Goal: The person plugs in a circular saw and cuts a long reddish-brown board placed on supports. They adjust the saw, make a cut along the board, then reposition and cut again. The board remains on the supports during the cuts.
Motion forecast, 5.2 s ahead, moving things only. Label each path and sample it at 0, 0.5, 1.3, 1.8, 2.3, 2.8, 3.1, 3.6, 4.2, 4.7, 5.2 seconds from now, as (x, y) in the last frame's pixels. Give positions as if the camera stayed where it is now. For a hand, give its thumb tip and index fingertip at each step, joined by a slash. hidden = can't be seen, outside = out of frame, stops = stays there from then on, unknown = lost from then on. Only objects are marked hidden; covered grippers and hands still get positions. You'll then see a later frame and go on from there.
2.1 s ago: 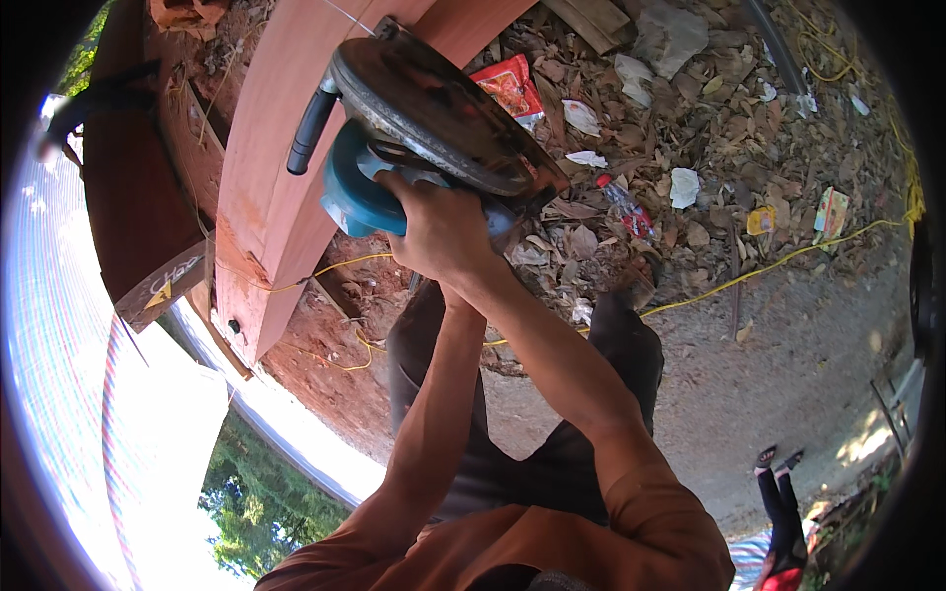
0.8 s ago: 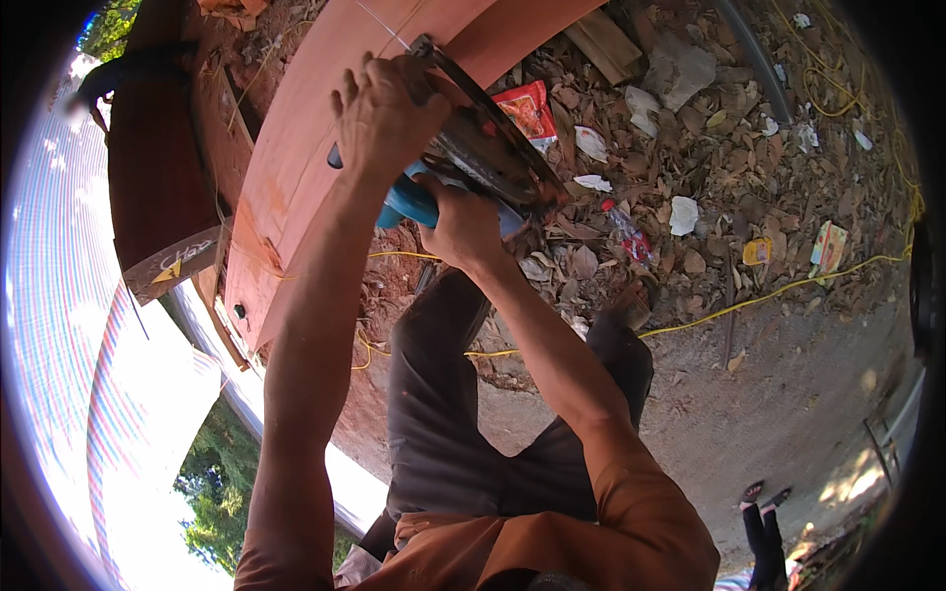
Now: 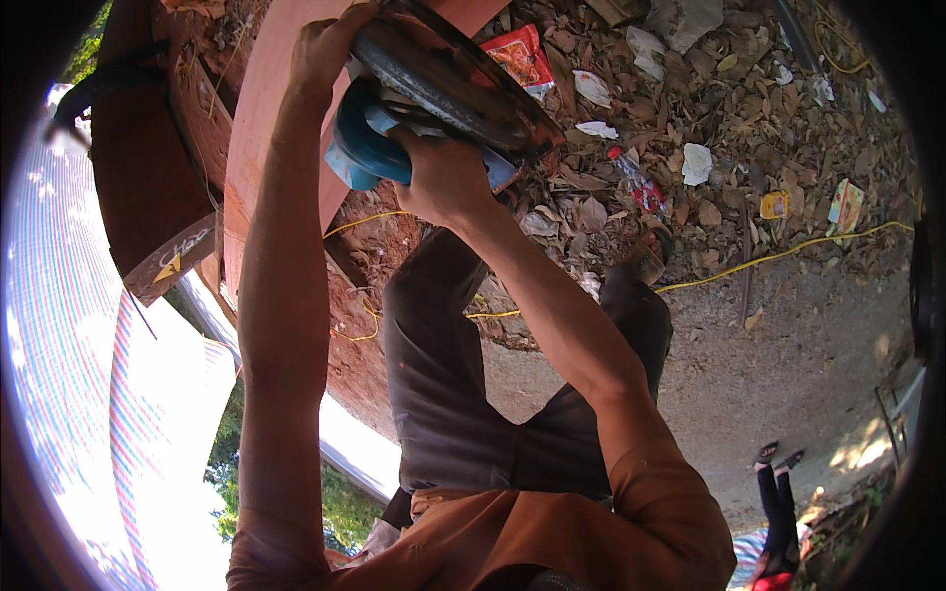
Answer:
teal circular saw: (435, 100) (433, 95) (428, 94) (428, 91) (427, 91) (424, 90) (423, 89) (421, 88) (419, 85) stops
right hand: (400, 173)/(388, 138) (401, 168)/(388, 138) (401, 168)/(387, 136) (397, 169)/(386, 136) (395, 170)/(384, 136) (397, 165)/(384, 136) (397, 163)/(384, 134) (394, 159)/(382, 131) (393, 159)/(380, 130) stops

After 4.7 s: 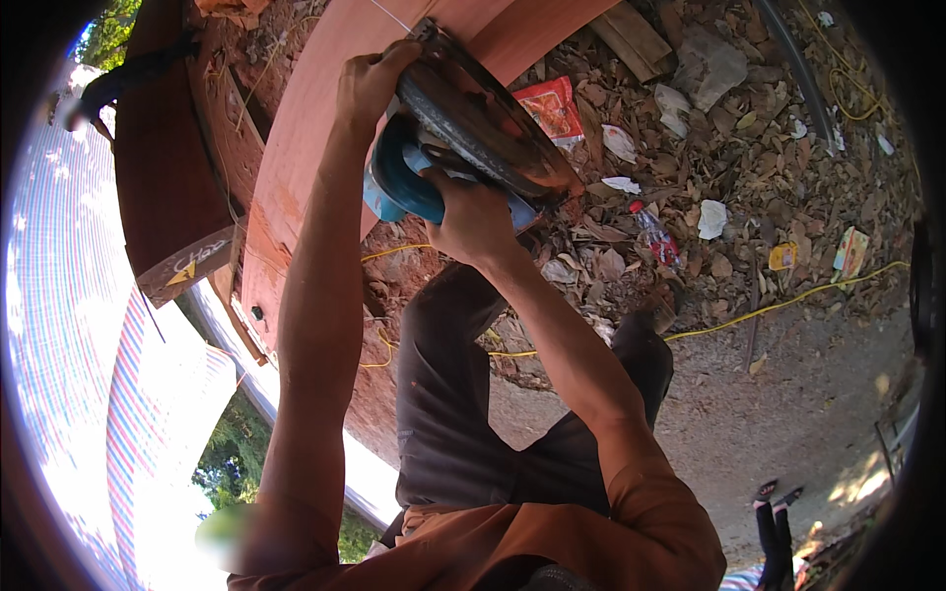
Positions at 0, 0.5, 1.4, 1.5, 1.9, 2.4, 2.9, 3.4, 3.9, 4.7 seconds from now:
teal circular saw: (460, 134) (457, 132) (451, 127) (450, 126) (445, 122) (438, 116) (435, 111) (428, 111) (422, 105) (416, 97)
left hand: (413, 46)/(403, 70) (409, 44)/(400, 69) (404, 42)/(395, 64) (404, 41)/(395, 64) (401, 40)/(393, 62) (399, 37)/(388, 59) (394, 34)/(386, 55) (390, 33)/(382, 53) (384, 31)/(379, 49) (379, 26)/(374, 43)
right hand: (430, 205)/(423, 177) (428, 203)/(419, 174) (424, 202)/(414, 172) (424, 201)/(413, 170) (420, 196)/(411, 166) (416, 190)/(406, 159) (413, 187)/(403, 157) (409, 184)/(400, 154) (406, 177)/(395, 146) (397, 168)/(390, 140)

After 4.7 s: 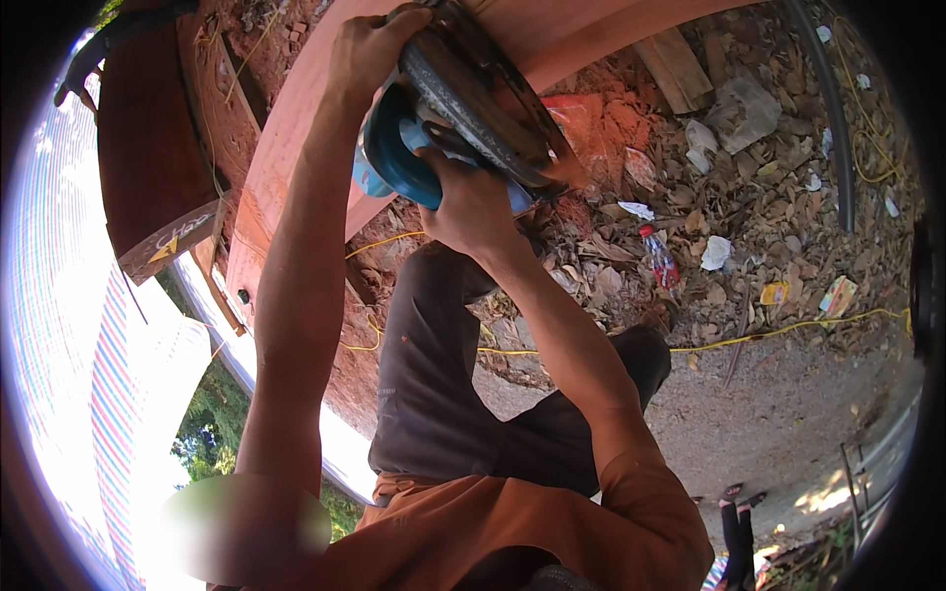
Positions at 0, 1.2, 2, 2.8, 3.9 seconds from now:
teal circular saw: (451, 108) (438, 93) (432, 84) (423, 72) (412, 54)
left hand: (417, 18)/(404, 33) (412, 1)/(409, 19) outside/(395, 5) outside/(384, 1) outside
right hand: (423, 186)/(419, 156) (415, 172)/(409, 142) (406, 157)/(400, 126) (397, 145)/(390, 109) (382, 121)/(375, 80)

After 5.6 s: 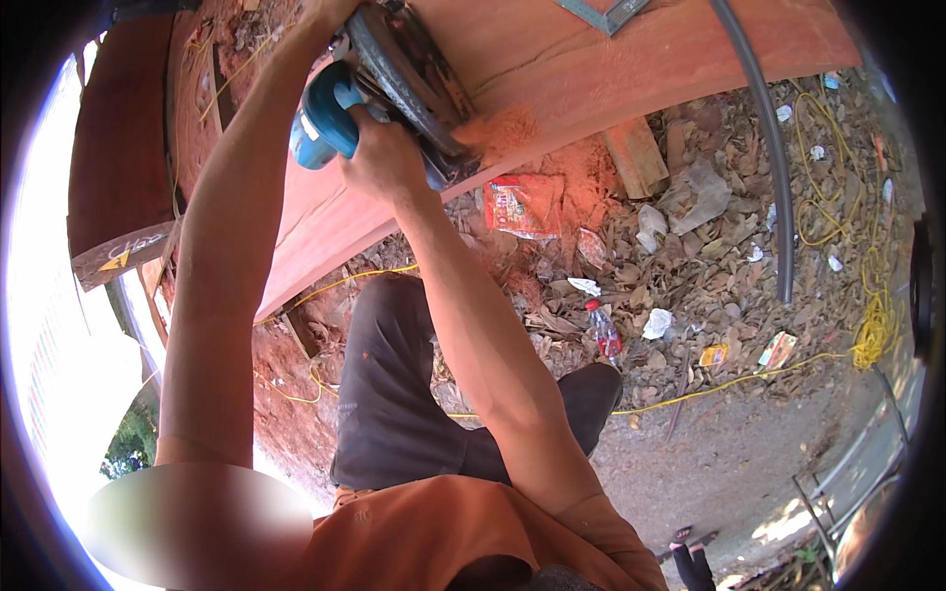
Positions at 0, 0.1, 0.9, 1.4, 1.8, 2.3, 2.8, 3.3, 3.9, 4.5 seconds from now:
teal circular saw: (384, 93) (384, 90) (376, 78) (373, 72) (368, 64) (358, 50) (356, 34) (362, 31) (368, 35) (361, 50)
right hand: (342, 151)/(347, 114) (342, 149)/(347, 114) (337, 131)/(341, 100) (332, 126)/(336, 95) (324, 114)/(331, 84) (315, 93)/(321, 64) (307, 72)/(314, 42) (313, 67)/(316, 38) (325, 76)/(342, 61) (341, 132)/(353, 115)

